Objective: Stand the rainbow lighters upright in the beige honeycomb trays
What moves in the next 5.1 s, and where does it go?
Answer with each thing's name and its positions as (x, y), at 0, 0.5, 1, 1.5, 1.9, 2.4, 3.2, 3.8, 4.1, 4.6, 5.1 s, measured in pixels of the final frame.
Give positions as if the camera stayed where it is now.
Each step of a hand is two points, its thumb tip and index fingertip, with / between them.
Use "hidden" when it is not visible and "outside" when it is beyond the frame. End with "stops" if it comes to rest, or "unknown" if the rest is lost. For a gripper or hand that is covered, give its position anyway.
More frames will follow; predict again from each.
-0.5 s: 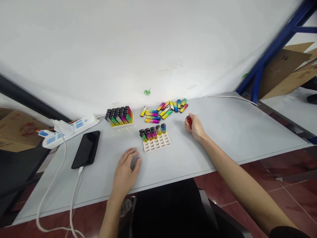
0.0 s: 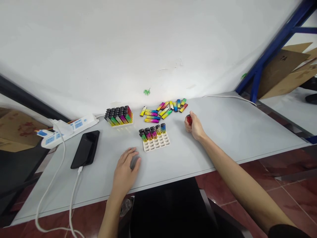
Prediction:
red-orange rainbow lighter: (189, 120) (189, 121) (173, 126) (158, 132) stops
red-orange rainbow lighter: (184, 108) (184, 108) (184, 108) (184, 108) (184, 108) (186, 116) (183, 118) (185, 119) (186, 119) (185, 120) (172, 124)
right hand: (189, 112)/(191, 125) (189, 112)/(187, 124) (173, 124)/(174, 124) (160, 133)/(160, 130) (169, 119)/(172, 126) (187, 117)/(187, 116) (182, 115)/(178, 117) (185, 111)/(186, 122) (185, 114)/(186, 123) (184, 114)/(186, 123) (171, 123)/(170, 122)

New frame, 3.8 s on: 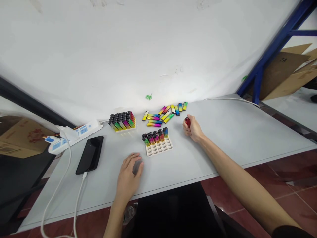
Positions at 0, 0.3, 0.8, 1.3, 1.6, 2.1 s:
red-orange rainbow lighter: (188, 122) (188, 123) (187, 124) (174, 128) (171, 132) (166, 134)
right hand: (187, 115)/(189, 126) (187, 117)/(189, 126) (186, 118)/(188, 127) (173, 127)/(172, 126) (170, 133)/(175, 131) (167, 137)/(171, 136)

